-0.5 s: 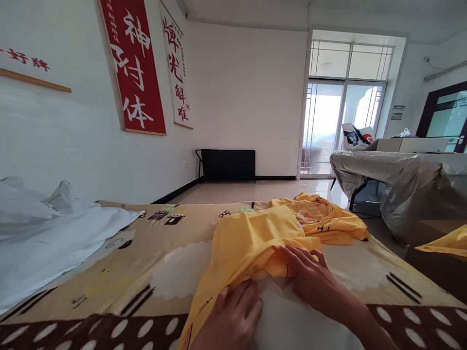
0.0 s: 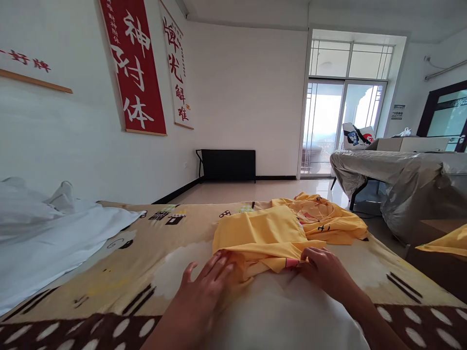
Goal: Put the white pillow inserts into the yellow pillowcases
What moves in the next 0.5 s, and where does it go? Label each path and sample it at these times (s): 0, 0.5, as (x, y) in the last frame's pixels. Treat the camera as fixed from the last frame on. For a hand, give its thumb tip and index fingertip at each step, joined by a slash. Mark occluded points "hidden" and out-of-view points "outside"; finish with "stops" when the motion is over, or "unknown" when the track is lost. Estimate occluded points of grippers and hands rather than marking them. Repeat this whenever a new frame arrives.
left hand: (195, 308)/(233, 269) (210, 283)/(217, 284)
right hand: (304, 262)/(303, 268) (315, 256)/(318, 261)

